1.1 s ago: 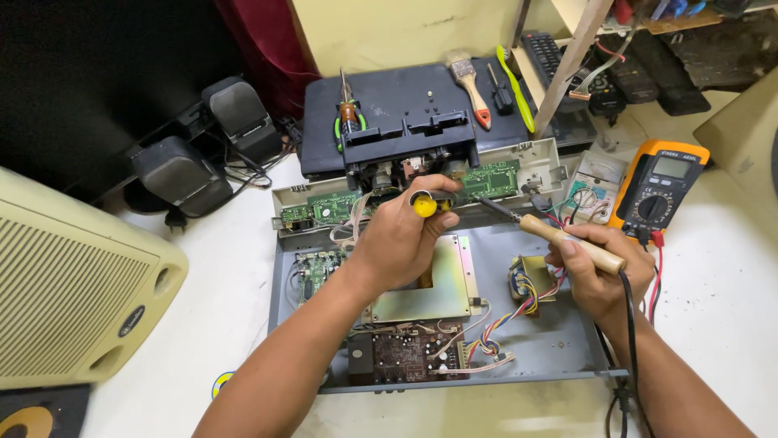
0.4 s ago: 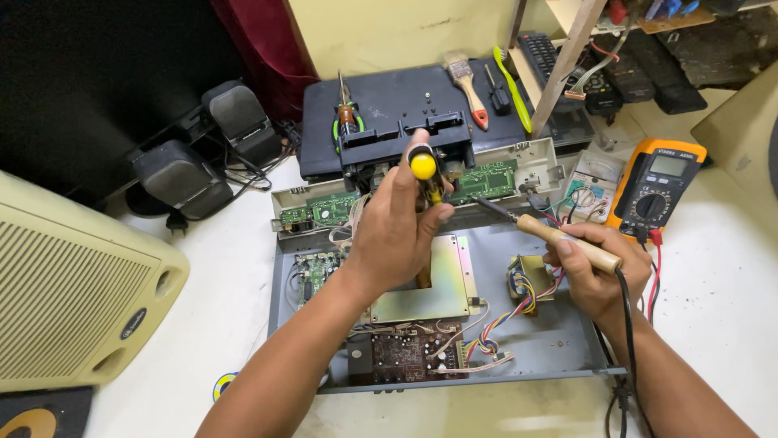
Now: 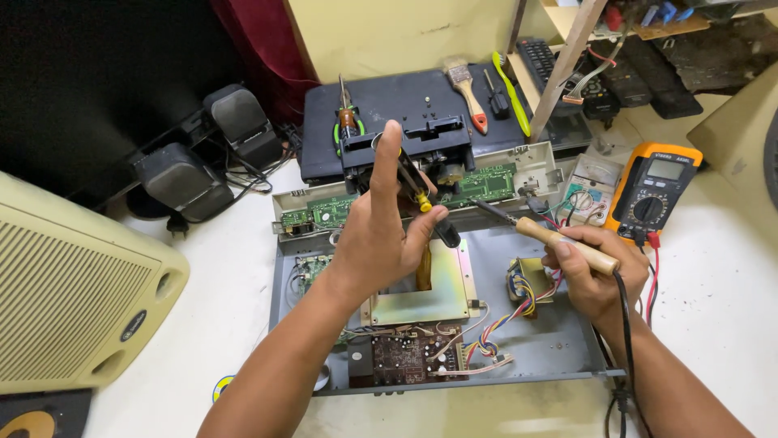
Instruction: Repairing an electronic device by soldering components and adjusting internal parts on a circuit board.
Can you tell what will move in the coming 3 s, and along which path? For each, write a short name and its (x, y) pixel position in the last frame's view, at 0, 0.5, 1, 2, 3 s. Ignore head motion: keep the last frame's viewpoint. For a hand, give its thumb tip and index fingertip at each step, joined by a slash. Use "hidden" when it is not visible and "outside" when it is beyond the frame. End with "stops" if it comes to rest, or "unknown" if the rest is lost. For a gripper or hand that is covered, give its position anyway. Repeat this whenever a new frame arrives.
black and yellow desoldering pump: (422, 200) (424, 184) (424, 195) (431, 192) (421, 181)
left hand: (440, 211)/(389, 137) (426, 199)/(411, 144) (432, 206)/(408, 145) (454, 224)/(398, 135) (437, 204)/(372, 124)

